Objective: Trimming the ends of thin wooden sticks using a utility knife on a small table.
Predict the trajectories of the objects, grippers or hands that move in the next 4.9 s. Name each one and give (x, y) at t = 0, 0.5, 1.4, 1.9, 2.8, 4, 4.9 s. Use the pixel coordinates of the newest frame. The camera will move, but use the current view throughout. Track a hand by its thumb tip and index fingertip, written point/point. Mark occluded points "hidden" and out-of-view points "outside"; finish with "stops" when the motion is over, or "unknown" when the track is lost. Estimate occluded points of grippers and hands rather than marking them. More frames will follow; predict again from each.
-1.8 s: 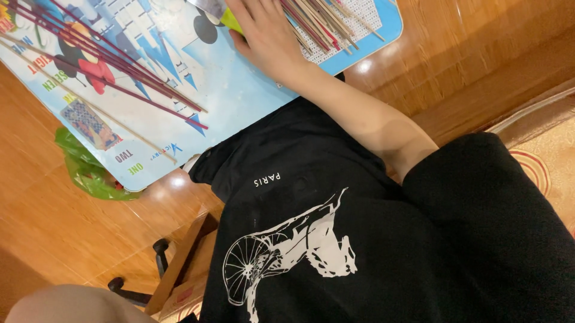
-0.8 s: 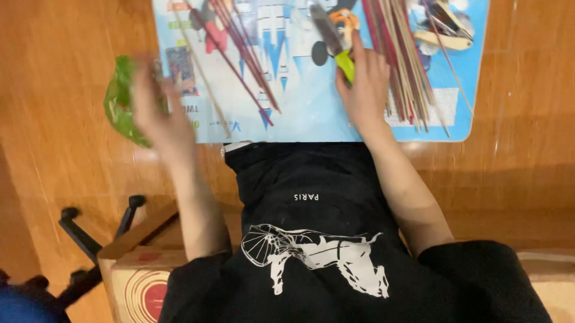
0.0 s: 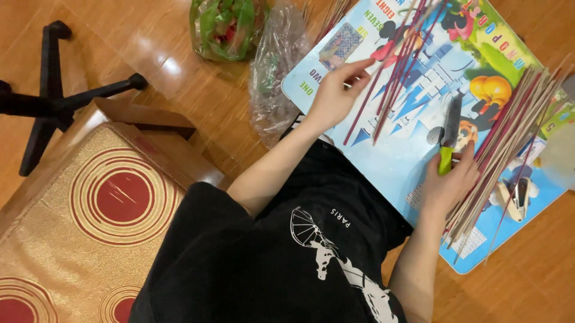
knife with lime-green handle: (448, 139) (458, 145) (458, 145) (456, 151) (458, 162) stops
thin pale wooden stick: (392, 38) (497, 153) (504, 173) (446, 152) (439, 130) (550, 160) (510, 177)
left hand: (363, 79)/(369, 59) (414, 159)/(428, 153) (417, 180)/(421, 173) (403, 162)/(404, 157) (398, 167)/(398, 161) (524, 172)/(557, 159) (426, 96)/(434, 83)
right hand: (439, 158)/(472, 145) (463, 166)/(477, 154) (499, 168)/(493, 163) (447, 177)/(457, 168) (479, 192)/(490, 189) (486, 169)/(503, 162) (509, 182)/(513, 172)

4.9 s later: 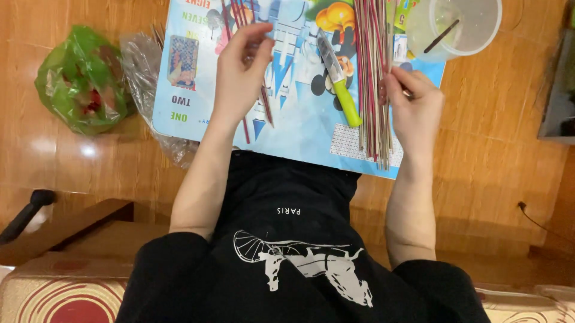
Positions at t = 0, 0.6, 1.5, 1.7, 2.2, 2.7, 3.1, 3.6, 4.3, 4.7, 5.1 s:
knife with lime-green handle: (338, 81) (339, 69) (480, 41) (516, 43) (474, 36) (530, 7) (519, 28) (443, 60) (460, 53) (521, 62) (497, 68)
thin red wooden stick: (229, 31) (227, 54) (379, 63) (403, 67) (395, 57) (384, 49) (344, 24) (346, 58) (386, 54) (403, 63) (397, 62)
left hand: (271, 45)/(271, 29) (227, 69)/(220, 49) (336, 95)/(346, 83) (348, 98)/(361, 85) (388, 75)/(396, 48) (370, 69)/(376, 51) (341, 37)/(348, 16) outside (362, 53)/(378, 31) (374, 79)/(382, 60) (374, 79)/(381, 58)
right hand: (388, 78)/(387, 67) (342, 90)/(350, 76) (440, 52)/(431, 57) (483, 41)/(463, 46) (453, 7)/(445, 37) (515, 31)/outside (489, 40)/outside (415, 79)/(416, 57) (427, 77)/(430, 25) (503, 66)/outside (479, 73)/(465, 41)

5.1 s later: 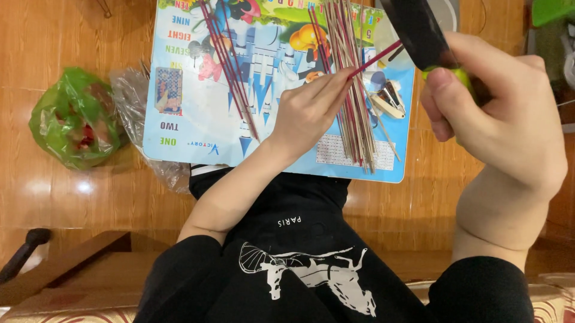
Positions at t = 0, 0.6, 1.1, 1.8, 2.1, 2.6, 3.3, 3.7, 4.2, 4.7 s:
knife with lime-green handle: (438, 65) (445, 59) (440, 58) (442, 58) (442, 58) (443, 57) (447, 57) (449, 50) (445, 52) (443, 38)
thin red wooden stick: (363, 68) (370, 69) (371, 71) (372, 71) (373, 71) (372, 72) (375, 71) (378, 72) (380, 74) (379, 68)
left hand: (347, 86)/(350, 67) (350, 88)/(354, 68) (352, 87)/(355, 69) (352, 88)/(355, 69) (352, 89)/(355, 70) (352, 89)/(355, 70) (360, 89)/(366, 61) (357, 90)/(363, 65) (349, 89)/(364, 65) (349, 88)/(361, 64)
right hand: (435, 71)/(417, 44) (448, 60)/(430, 51) (449, 48)/(426, 49) (451, 50)/(424, 53) (453, 50)/(421, 51) (455, 46)/(417, 49) (445, 58)/(438, 60) (462, 53)/outside (471, 63)/outside (452, 55)/outside

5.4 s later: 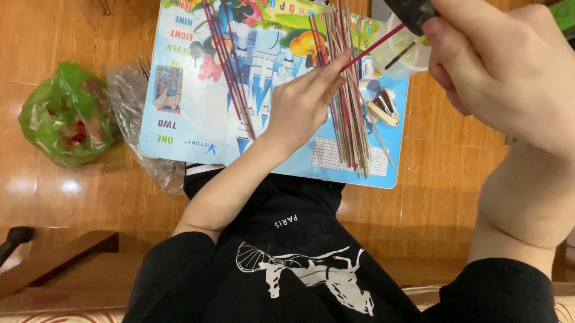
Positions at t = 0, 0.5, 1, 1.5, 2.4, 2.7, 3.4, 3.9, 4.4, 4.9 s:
knife with lime-green handle: (420, 18) (428, 14) (424, 11) (428, 18) (408, 12) (400, 22) (353, 72) (341, 72) (345, 30) (449, 53)
thin red wooden stick: (358, 57) (354, 62) (354, 60) (354, 64) (348, 56) (358, 61) (318, 55) (319, 74) (213, 54) (278, 67)
left hand: (342, 87)/(344, 51) (325, 91)/(332, 76) (323, 93)/(331, 78) (326, 91)/(333, 77) (327, 87)/(333, 71) (331, 81)/(338, 66) (342, 77)/(314, 34) (331, 62)/(325, 46) (150, 40)/(138, 34) unknown
right hand: (431, 30)/(423, 27) (448, 16)/(445, 41) (443, 15)/(435, 37) (450, 17)/(437, 30) (427, 13)/(423, 26) (427, 24)/(416, 26) (347, 83)/(392, 25) (330, 81)/(386, 32) (335, 39)/(361, 20) (438, 68)/(488, 30)

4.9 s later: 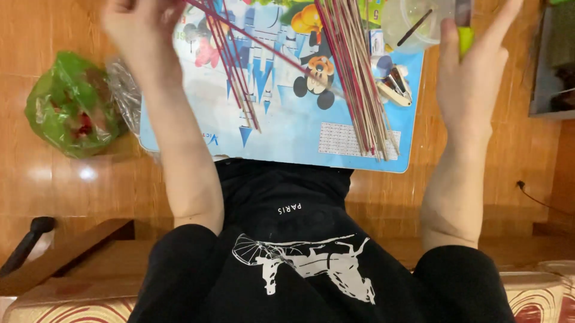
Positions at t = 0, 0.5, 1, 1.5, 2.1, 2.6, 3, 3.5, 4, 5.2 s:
knife with lime-green handle: (464, 27) (403, 79) (337, 40) (334, 67) (374, 28) (497, 13) (452, 35) (491, 11) (459, 54) (414, 40)
thin red wooden stick: (266, 54) (302, 55) hidden hidden (178, 72) stops
thin red wooden stick: hidden hidden hidden (196, 25) (278, 62) (400, 32) (381, 43) (321, 52) (215, 63) (347, 62)
right hand: (450, 45)/outside (389, 87)/(434, 46) (331, 53)/(355, 18) (323, 77)/(352, 32) (351, 34)/outside (439, 8)/outside (401, 32)/outside outside (476, 31)/(484, 7) (423, 32)/(394, 16)

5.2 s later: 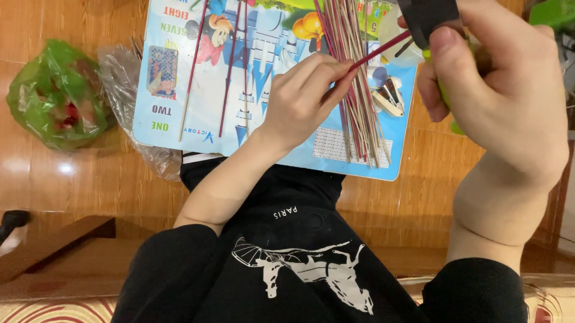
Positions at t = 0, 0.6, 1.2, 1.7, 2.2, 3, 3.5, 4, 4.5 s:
knife with lime-green handle: (437, 38) (441, 42) (441, 42) (451, 23) outside outside outside outside outside
thin red wooden stick: (362, 61) (364, 62) (364, 63) (360, 61) (360, 47) (364, 46) (364, 37) (360, 39) (371, 47)
left hand: (354, 73)/(343, 68) (353, 73)/(342, 72) (353, 75)/(342, 71) (328, 96)/(333, 63) (326, 80)/(336, 61) (331, 76)/(340, 56) (336, 77)/(342, 61) (334, 75)/(342, 57) (335, 73)/(341, 56)
right hand: (446, 30)/(419, 15) (450, 32)/(426, 43) (447, 32)/(429, 46) (459, 23)/outside (462, 1)/outside outside outside outside outside

